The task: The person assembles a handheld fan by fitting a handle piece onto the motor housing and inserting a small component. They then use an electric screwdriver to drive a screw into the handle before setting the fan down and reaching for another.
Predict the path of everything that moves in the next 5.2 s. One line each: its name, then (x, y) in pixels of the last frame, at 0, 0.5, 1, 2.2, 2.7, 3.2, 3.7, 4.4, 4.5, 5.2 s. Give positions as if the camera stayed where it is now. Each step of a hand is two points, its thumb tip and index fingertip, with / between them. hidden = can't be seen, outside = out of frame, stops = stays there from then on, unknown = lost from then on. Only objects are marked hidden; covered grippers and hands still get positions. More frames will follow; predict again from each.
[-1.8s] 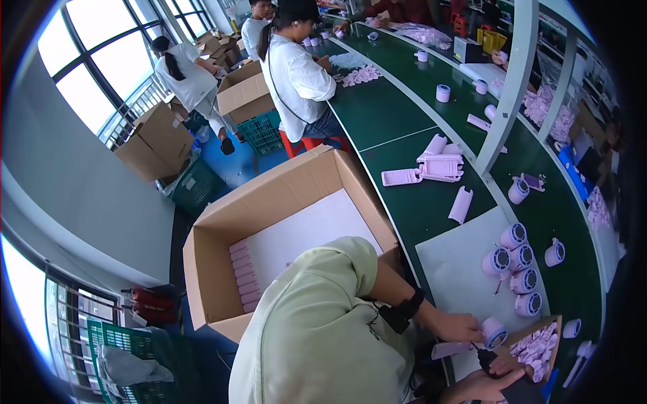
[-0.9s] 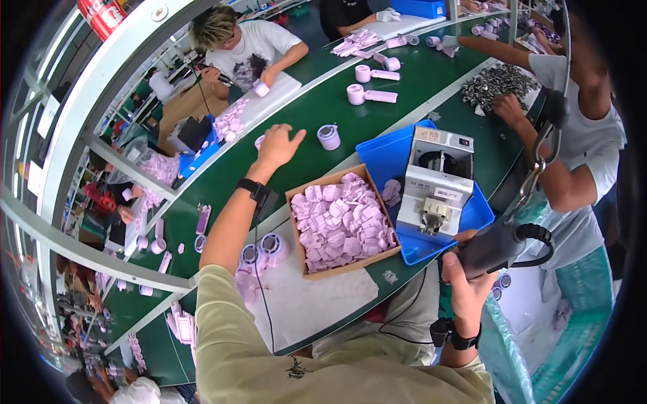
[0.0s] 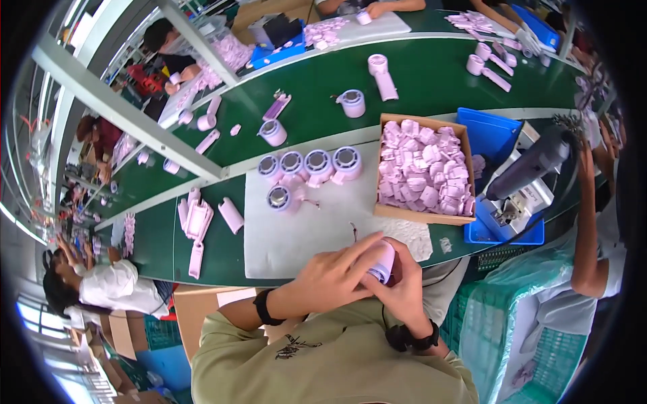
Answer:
black electric screwdriver: (528, 167) (528, 167) (528, 167) (528, 167) (528, 167) (528, 167) (528, 167) (528, 167) (534, 152) (561, 204)
round lilac fan motor housing: (380, 263) (343, 283) (369, 263) (341, 208) (331, 210) (335, 209) (323, 211) (324, 196) (327, 197) (346, 202)
pink fan handle shell: (231, 215) (231, 215) (219, 204) (319, 244) (331, 255) (334, 253) (333, 250) (331, 247) (330, 247) (325, 244)
small pink plastic insert: hidden hidden hidden hidden (335, 215) (324, 229) (325, 227) (323, 225) (324, 225) (332, 225)
left hand: (375, 276)/(378, 250) (277, 273)/(280, 260) (228, 206)/(215, 199) (303, 213)/(342, 229) (320, 236)/(345, 230) (327, 243)/(342, 229) (317, 222)/(339, 214) (321, 214)/(343, 223) (321, 210)/(342, 224) (329, 211)/(347, 229)
right hand: (360, 279)/(380, 240) (339, 300)/(347, 263) (362, 278)/(379, 243) (397, 146)/(396, 133) (342, 228)/(340, 214) (331, 245)/(322, 233) (330, 233)/(332, 225) (437, 173)/(488, 168) (468, 144)/(499, 141) (513, 163)/(521, 162)

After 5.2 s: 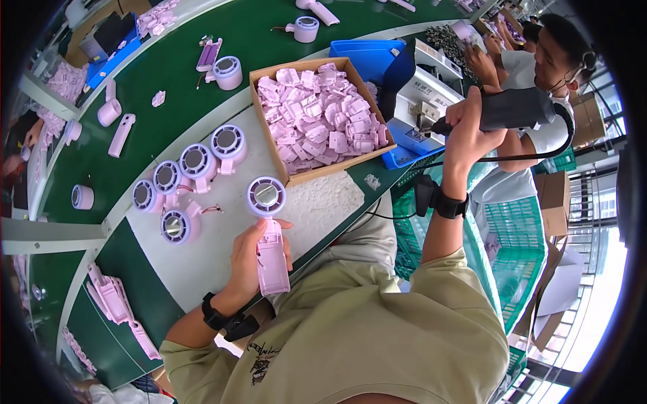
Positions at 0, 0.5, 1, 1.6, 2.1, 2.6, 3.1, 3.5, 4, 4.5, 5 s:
black electric screwdriver: (500, 111) (437, 200) (391, 195) (487, 144) (535, 97) (500, 106) (438, 188) (404, 193) (395, 192) (395, 189) (405, 188)
round lilac fan motor housing: (266, 196) (249, 216) (241, 223) (249, 211) (260, 205) (260, 201) (250, 217) (244, 223) (239, 220) (239, 219) (241, 213)
pink fan handle shell: (271, 259) (264, 272) (262, 279) (263, 267) (270, 264) (271, 260) (266, 272) (262, 279) (265, 278) (266, 278) (268, 271)
small pink plastic insert: (270, 236) (260, 252) (256, 259) (260, 247) (267, 242) (268, 238) (261, 252) (257, 258) (257, 257) (257, 256) (261, 250)
left hand: (259, 222)/(289, 230) (247, 236)/(275, 242) (241, 242)/(269, 246) (249, 233)/(277, 239) (256, 228)/(284, 234) (257, 224)/(286, 231) (248, 236)/(276, 242) (241, 242)/(272, 246) (241, 242)/(274, 246) (238, 242)/(273, 242) (241, 237)/(274, 238)
right hand: (475, 88)/(480, 86) (350, 246)/(363, 215) (267, 260)/(253, 242) (461, 132)/(445, 141) (529, 74)/(531, 79) (463, 94)/(464, 96) (389, 216)/(365, 204) (310, 242)/(285, 218) (287, 240)/(285, 258) (284, 233)/(288, 257) (301, 229)/(309, 255)

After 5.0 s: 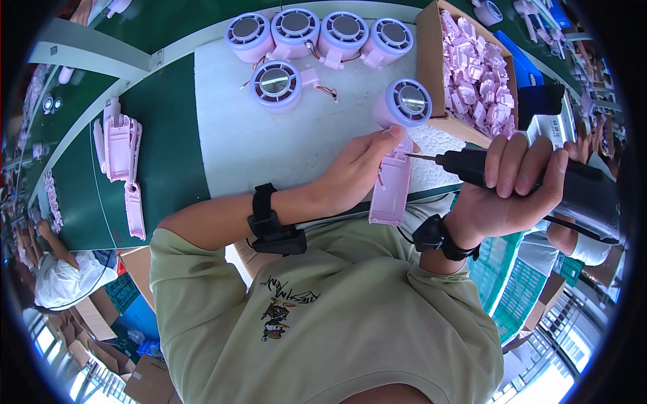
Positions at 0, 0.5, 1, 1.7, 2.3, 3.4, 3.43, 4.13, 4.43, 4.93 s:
black electric screwdriver: (536, 185) (611, 187) (597, 194) (560, 208) (537, 186) (527, 173) (528, 164) (581, 193) (590, 176) (590, 176)
round lilac fan motor housing: (402, 104) (432, 105) (445, 108) (412, 111) (403, 113) (408, 105) (414, 103) outside outside outside
pink fan handle shell: (391, 186) (393, 177) (397, 178) (385, 183) (383, 187) (380, 178) (383, 175) outside outside outside
small pink plastic insert: (397, 158) (417, 150) (426, 153) (401, 157) (394, 162) (396, 152) (401, 151) hidden hidden hidden
left hand: (393, 129)/(413, 154) (423, 131)/(430, 151) (433, 135)/(436, 155) (406, 139)/(414, 159) (398, 138)/(412, 160) (403, 129)/(409, 157) (404, 130)/(410, 157) outside outside outside

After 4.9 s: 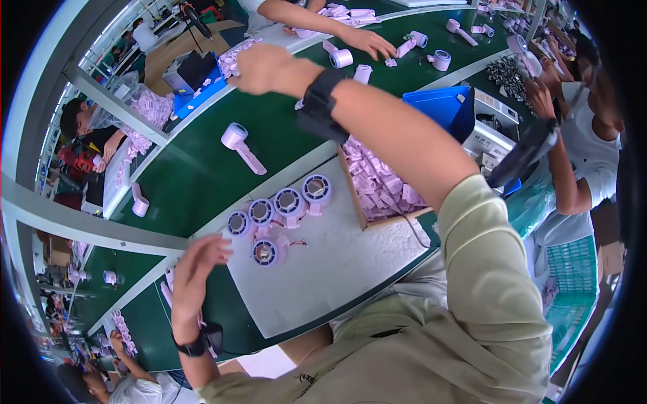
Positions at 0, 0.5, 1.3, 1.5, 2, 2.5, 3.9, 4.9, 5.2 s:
round lilac fan motor housing: (441, 60) (425, 46) (372, 63) (267, 129) (272, 320) (360, 267) (321, 241) (344, 246) (345, 244)
pink fan handle shell: (186, 303) (186, 303) (186, 303) (186, 303) (196, 289) (352, 311) (336, 284) (348, 295) (350, 293)
small pink plastic insert: hidden hidden hidden hidden hidden hidden (329, 255) (322, 288) (325, 285)
left hand: (210, 257)/(216, 239) (180, 306)/(181, 301) (185, 303)/(182, 296) (191, 322)/(180, 317) (193, 317)/(182, 314) (349, 312)/(359, 316) (305, 272)/(334, 261) (337, 292)/(346, 279) (339, 291)/(349, 279)
right hand: (233, 81)/(250, 76) (422, 37)/(428, 35) (361, 59)/(379, 43) (284, 110)/(299, 80) (273, 340)/(241, 320) (353, 298)/(336, 271) (343, 259)/(326, 246) (342, 298)/(326, 292) (344, 294)/(329, 288)

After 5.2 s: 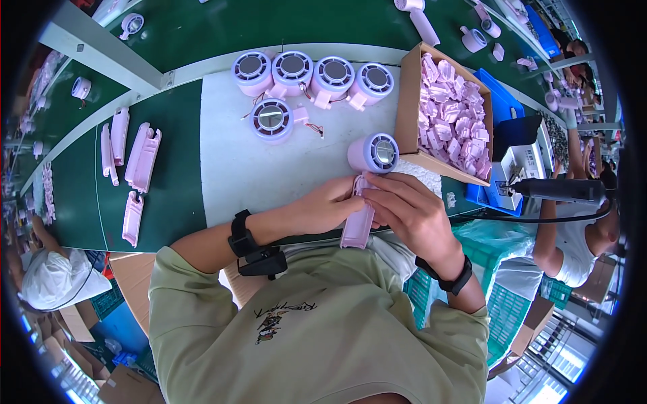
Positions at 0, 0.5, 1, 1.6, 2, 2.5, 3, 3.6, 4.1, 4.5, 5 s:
black electric screwdriver: (561, 190) (561, 190) (561, 190) (561, 190) (561, 190) (561, 190) (561, 190) (577, 212) (567, 226) (571, 208) (569, 197)
round lilac fan motor housing: (373, 155) (381, 153) (374, 139) (353, 150) (333, 138) (347, 152) (359, 124) (386, 124) (376, 130) (385, 136) (393, 131)
pink fan handle shell: (359, 214) (358, 215) (365, 203) (357, 207) (355, 197) (360, 193) (344, 196) (328, 196) (333, 199) (346, 206) (358, 205)
small pink plastic insert: (362, 187) (371, 189) (385, 184) (372, 191) (353, 181) (362, 178) (371, 175) (380, 177) (369, 176) (378, 180) (390, 174)
left hand: (365, 204)/(381, 195) (372, 185)/(386, 191) (381, 172)/(405, 168) (380, 170)/(404, 171) (361, 153)/(392, 158) (374, 164)/(395, 161) (380, 152)/(393, 163) (390, 155)/(400, 171) (378, 153)/(387, 170) (391, 162)/(398, 178) (402, 154)/(408, 171)
right hand: (381, 212)/(371, 192) (382, 204)/(384, 178) (392, 197)/(404, 181) (381, 194)/(356, 211) (367, 208)/(378, 191) (364, 213)/(370, 198) (543, 166)/(584, 188) (580, 192)/(582, 189) (571, 199)/(576, 196) (576, 184)/(575, 181) (571, 172)/(566, 174)

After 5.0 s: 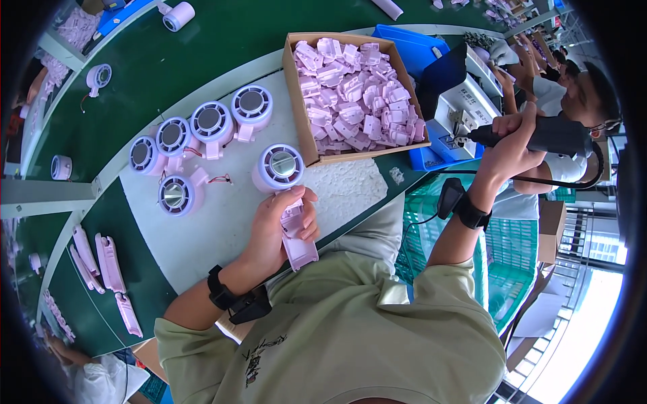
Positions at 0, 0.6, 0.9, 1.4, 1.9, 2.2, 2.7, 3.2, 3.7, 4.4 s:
black electric screwdriver: (536, 135) (539, 144) (534, 125) (459, 213) (403, 221) (394, 221) (379, 230) (535, 217) (536, 188) (540, 151)
round lilac fan motor housing: (278, 169) (282, 167) (281, 171) (263, 185) (258, 188) (259, 188) (253, 189) (260, 207) (191, 14) (186, 36)
pink fan handle shell: (297, 237) (299, 237) (301, 239) (291, 247) (289, 250) (290, 250) (283, 249) (265, 286) (188, 64) (197, 85)
small pink plastic insert: (292, 215) (294, 215) (295, 218) (281, 227) (275, 232) (276, 232) (268, 230) hidden hidden hidden
left hand: (296, 190)/(313, 200) (298, 189)/(315, 199) (297, 191)/(315, 203) (283, 202)/(300, 214) (276, 208)/(293, 219) (276, 209)/(290, 218) (270, 208)/(281, 218) (287, 228)/(293, 238) (187, 31)/(173, 42) (137, 349)/(113, 337)
right hand: (529, 106)/(522, 111) (540, 110)/(529, 126) (531, 99)/(522, 100) (502, 214)/(471, 198) (358, 239)/(323, 223) (319, 233)/(312, 219) (308, 241)/(297, 241) (559, 230)/(554, 205) (536, 198)/(534, 178) (551, 158)/(542, 131)

